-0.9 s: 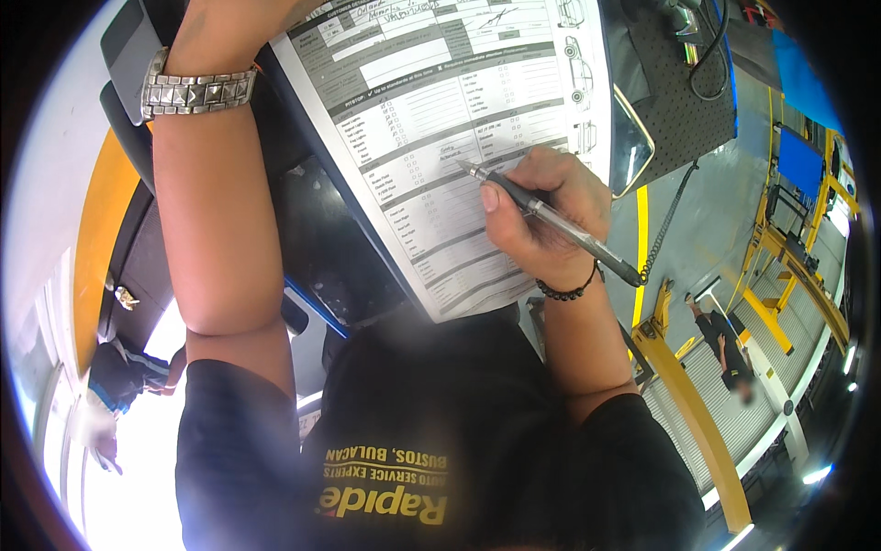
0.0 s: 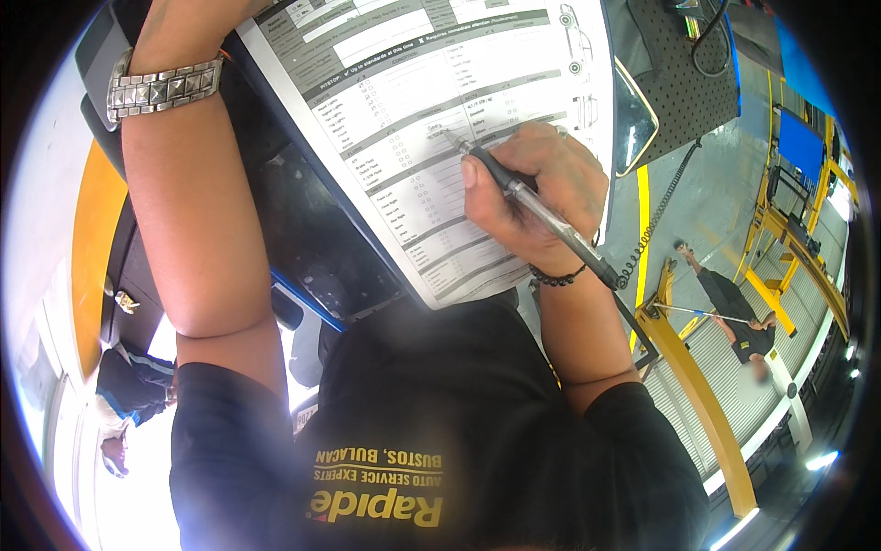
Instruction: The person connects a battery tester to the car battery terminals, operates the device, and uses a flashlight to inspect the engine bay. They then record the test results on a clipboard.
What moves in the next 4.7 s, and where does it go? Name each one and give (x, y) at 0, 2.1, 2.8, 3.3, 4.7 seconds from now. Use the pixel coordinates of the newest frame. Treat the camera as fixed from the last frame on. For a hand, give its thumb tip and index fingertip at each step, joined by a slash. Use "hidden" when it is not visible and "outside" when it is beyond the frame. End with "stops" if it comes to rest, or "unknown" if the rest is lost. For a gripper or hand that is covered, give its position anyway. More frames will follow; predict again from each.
black and clear pen: (534, 207) (540, 158) (555, 19) hidden hidden
right hand: (462, 165)/(495, 168) (458, 138)/(475, 114) outside unknown

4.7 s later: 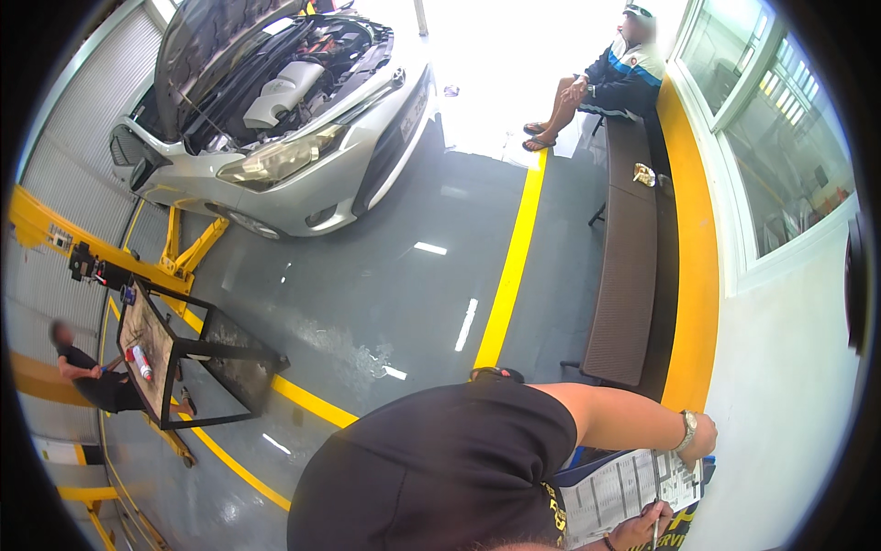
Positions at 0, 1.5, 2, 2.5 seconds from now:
black and clear pen: (655, 530) (637, 542) (620, 550) (618, 534)
left hand: (687, 469)/(692, 451) (675, 487)/(680, 474) (666, 493)/(674, 482) (673, 481)/(685, 469)
right hand: (664, 503)/(657, 503) (649, 517)/(637, 519) (632, 527)/(634, 520) (625, 508)/(631, 511)

